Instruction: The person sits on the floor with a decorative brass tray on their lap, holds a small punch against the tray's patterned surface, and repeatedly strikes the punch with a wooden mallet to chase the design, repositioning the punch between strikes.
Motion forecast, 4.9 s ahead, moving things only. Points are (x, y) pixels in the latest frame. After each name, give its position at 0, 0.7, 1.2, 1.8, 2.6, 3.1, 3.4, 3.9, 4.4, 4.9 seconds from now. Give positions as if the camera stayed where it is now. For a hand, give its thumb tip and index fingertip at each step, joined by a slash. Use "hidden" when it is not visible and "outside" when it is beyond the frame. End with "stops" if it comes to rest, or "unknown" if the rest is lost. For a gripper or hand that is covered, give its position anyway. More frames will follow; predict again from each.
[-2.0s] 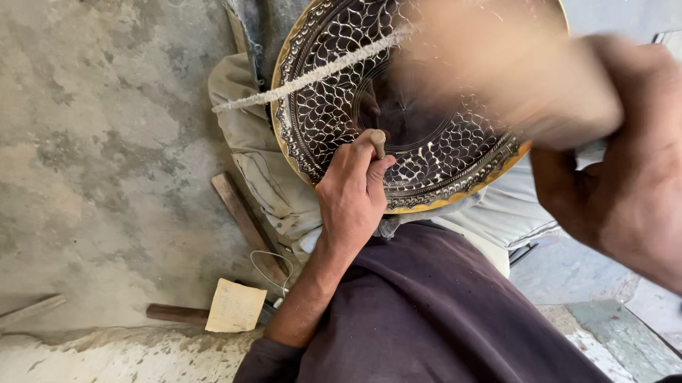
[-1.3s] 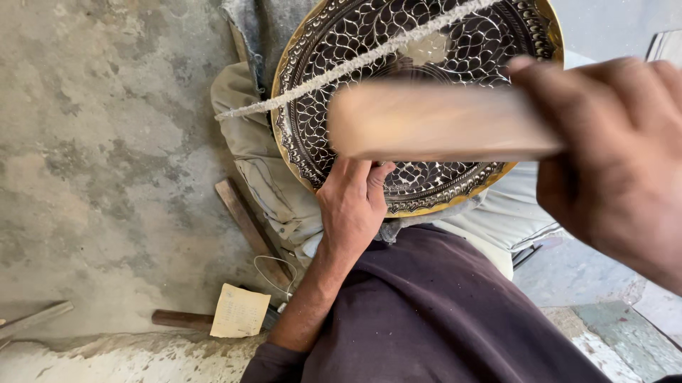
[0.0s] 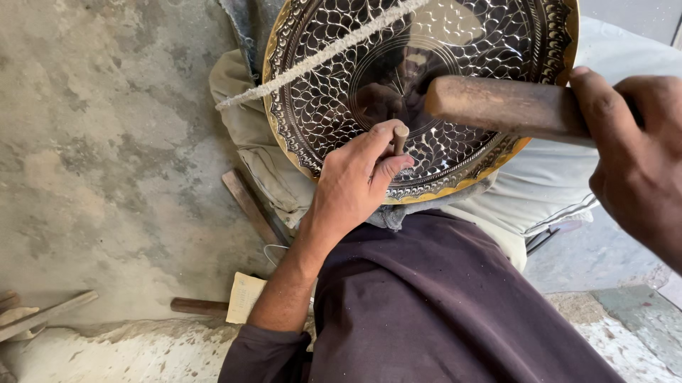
wooden stick mallet: (538, 110) (500, 111) (502, 112) (519, 85) (510, 100) (508, 120) (568, 78) (517, 140) (609, 70) (615, 68)
right hand: (607, 113)/(578, 78) (582, 107)/(567, 47) (596, 109)/(558, 53) (575, 121)/(558, 65) (573, 137)/(555, 79) (580, 144)/(561, 72) (576, 147)/(584, 82) (607, 157)/(568, 102) (583, 130)/(565, 91) (570, 124)/(526, 100)

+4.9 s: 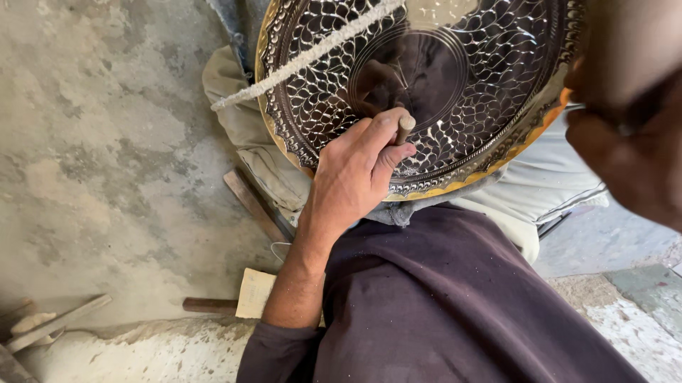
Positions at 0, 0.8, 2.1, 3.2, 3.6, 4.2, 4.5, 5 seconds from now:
small punch with wooden handle: (403, 131) (403, 131) (396, 136) (398, 138) (395, 139) (262, 162) (278, 138) (301, 155)
wooden stick mallet: (634, 43) (605, 48) (524, 103) (515, 85) (504, 58) (626, 103) (671, 120) (672, 100)
left hand: (413, 145)/(406, 114) (411, 145)/(405, 114) (411, 150)/(399, 121) (417, 148)/(400, 128) (415, 149)/(398, 133) (288, 155)/(266, 151) (298, 138)/(277, 125) (316, 152)/(299, 141)
right hand: (584, 105)/(537, 82) (582, 105)/(554, 55) (624, 115)/(588, 57) (617, 95)/(576, 43) (588, 89)/(544, 36) (663, 93)/(681, 76) (622, 113)/(637, 110) (613, 102)/(634, 97)

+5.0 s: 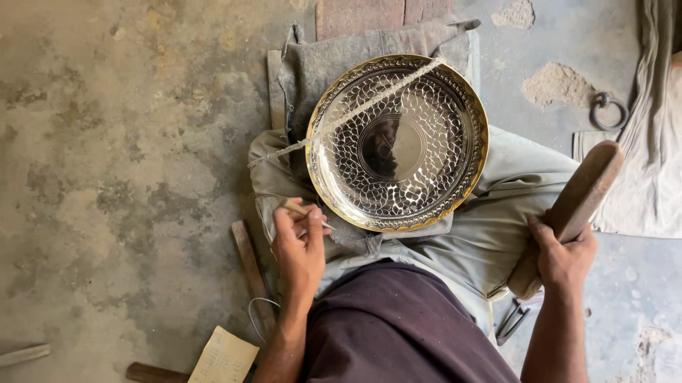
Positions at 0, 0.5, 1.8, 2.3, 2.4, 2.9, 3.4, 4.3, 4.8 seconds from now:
small punch with wooden handle: (304, 212) (345, 197) (372, 204) (372, 205) (374, 208) (379, 211) (379, 209) (383, 211) (386, 215)
wooden stick mallet: (570, 211) (561, 209) (464, 167) (433, 131) (432, 159) (439, 172) (445, 148) (447, 157) (447, 179)
left hand: (316, 210)/(305, 202) (360, 202)/(348, 191) (387, 213)/(374, 205) (390, 215)/(373, 209) (391, 217)/(374, 213) (393, 217)/(377, 213) (395, 219)/(380, 214) (396, 221)/(381, 204) (396, 224)/(384, 208)
right hand: (532, 209)/(547, 208) (523, 211)/(535, 211) (516, 173)/(492, 144) (481, 160)/(454, 116) (479, 155)/(449, 116) (484, 167)/(458, 136) (493, 179)/(466, 147) (498, 178)/(471, 151) (498, 182)/(473, 146)

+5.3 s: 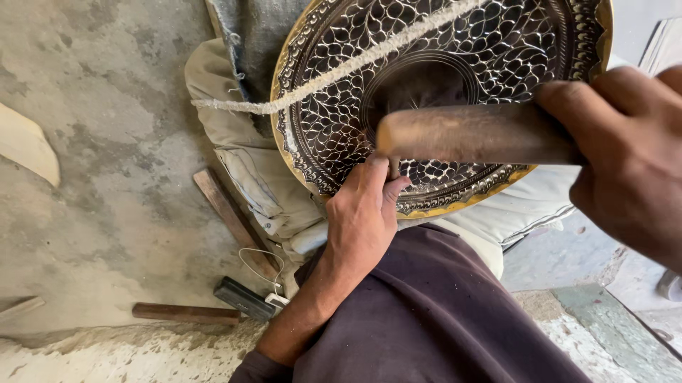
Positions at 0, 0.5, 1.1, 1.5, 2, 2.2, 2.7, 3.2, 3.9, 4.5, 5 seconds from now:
small punch with wooden handle: (394, 168) (397, 166) (397, 166) (374, 168) (378, 165) (377, 162) (380, 161) (385, 167) (385, 163) (391, 172) (392, 174)
wooden stick mallet: (501, 134) (505, 143) (512, 143) (523, 119) (485, 117) (469, 103) (480, 75) (485, 127) (478, 100) (498, 141) (495, 153)
left hand: (405, 177)/(390, 157) (407, 176)/(395, 147) (406, 175)/(400, 144) (393, 174)/(379, 156) (398, 171)/(378, 167) (398, 173)/(378, 166) (400, 173)/(379, 158) (401, 174)/(381, 162) (402, 175)/(383, 160) (405, 178)/(391, 154) (399, 176)/(389, 154)
right hand: (574, 144)/(548, 88) (583, 158)/(566, 102) (584, 161)/(564, 102) (611, 144)/(587, 105) (585, 112)/(530, 65) (583, 114)/(527, 71) (541, 121)/(520, 68) (572, 127)/(526, 64) (564, 134)/(535, 80) (578, 146)/(552, 97) (586, 167)/(555, 122)

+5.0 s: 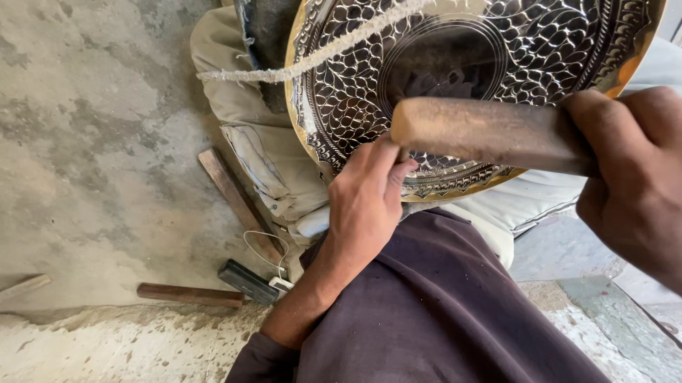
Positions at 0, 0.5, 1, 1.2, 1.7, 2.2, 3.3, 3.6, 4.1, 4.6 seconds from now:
small punch with wooden handle: (403, 155) (387, 142) (390, 150) (390, 148) (405, 143) (400, 148) outside outside outside outside
wooden stick mallet: (511, 135) (597, 51) (494, 119) (502, 120) (556, 68) (511, 99) (473, 212) stops
round patterned brass tray: (454, 64) (454, 64) (454, 64) (454, 64) (454, 64) (454, 64) (435, 60) (438, 71) (428, 63) (440, 62)
left hand: (410, 158)/(401, 134) (407, 158)/(385, 130) (407, 158)/(385, 142) (405, 158)/(387, 142) (421, 155)/(402, 140) (419, 156)/(399, 145) outside outside outside outside
right hand: (610, 150)/(581, 100) (604, 111)/(565, 64) (586, 120)/(557, 59) (598, 133)/(572, 80) (626, 99)/(596, 49) (596, 112)/(588, 33) (532, 77)/(605, 35) (573, 48)/(678, 4) (552, 64)/(613, 30) (565, 30)/outside

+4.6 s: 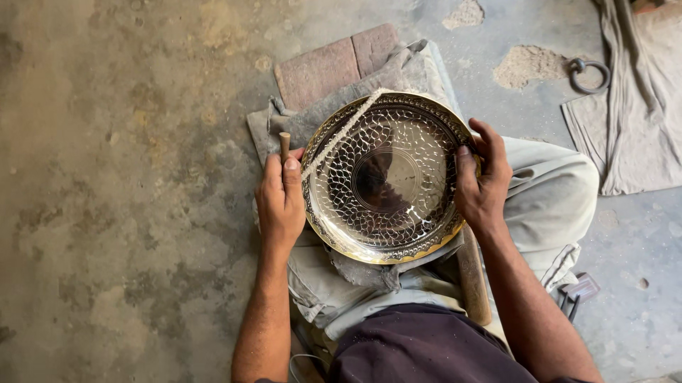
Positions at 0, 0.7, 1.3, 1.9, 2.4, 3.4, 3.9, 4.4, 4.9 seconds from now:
small punch with wooden handle: (285, 148) (295, 261) (342, 236) (385, 210) (388, 212) (402, 202) (404, 202) (400, 206) (399, 211)
wooden stick mallet: (473, 277) (472, 293) (580, 217) (561, 141) (416, 163) (496, 128) (517, 131) (509, 131) (465, 162)
left hand: (291, 159)/(296, 154) (320, 258)/(304, 255) (369, 239)/(352, 231) (405, 212)/(387, 199) (404, 210)/(393, 212) (413, 214)/(403, 196) stops
right hand: (463, 144)/(474, 114) (449, 254)/(472, 208) (548, 238)/(577, 221) (548, 207)/(570, 167) (490, 167)/(456, 138) (517, 162)/(495, 140) (507, 171)/(495, 136) (514, 164)/(491, 133) (513, 179)/(498, 150)

